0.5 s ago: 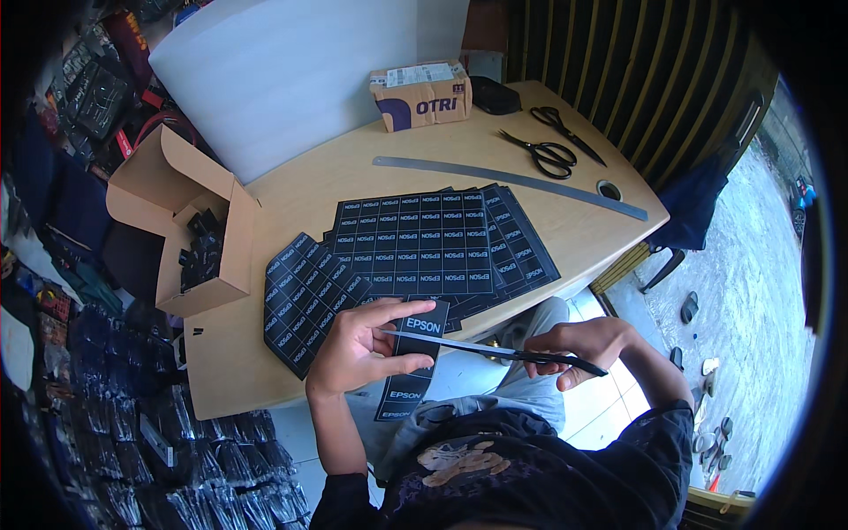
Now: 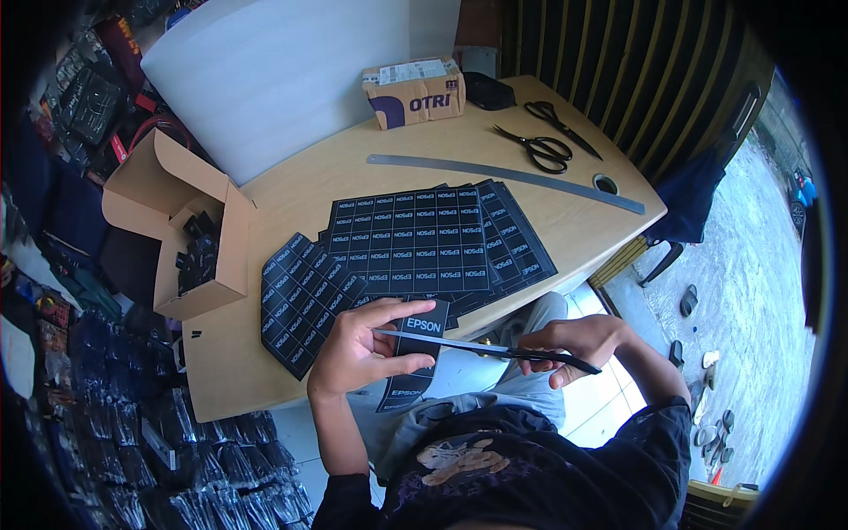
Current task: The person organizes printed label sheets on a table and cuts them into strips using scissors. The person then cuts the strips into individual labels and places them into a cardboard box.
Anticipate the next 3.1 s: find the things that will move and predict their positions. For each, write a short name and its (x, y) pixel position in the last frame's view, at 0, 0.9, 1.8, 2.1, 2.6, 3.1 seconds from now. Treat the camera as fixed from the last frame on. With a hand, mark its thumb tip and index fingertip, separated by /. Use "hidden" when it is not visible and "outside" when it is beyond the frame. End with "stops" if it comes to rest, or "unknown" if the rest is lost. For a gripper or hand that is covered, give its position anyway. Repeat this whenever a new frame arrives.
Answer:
right hand: (554, 389)/(527, 370) (551, 389)/(534, 374) (545, 388)/(540, 376) (544, 387)/(541, 377) (543, 386)/(540, 377) (536, 383)/(541, 370)

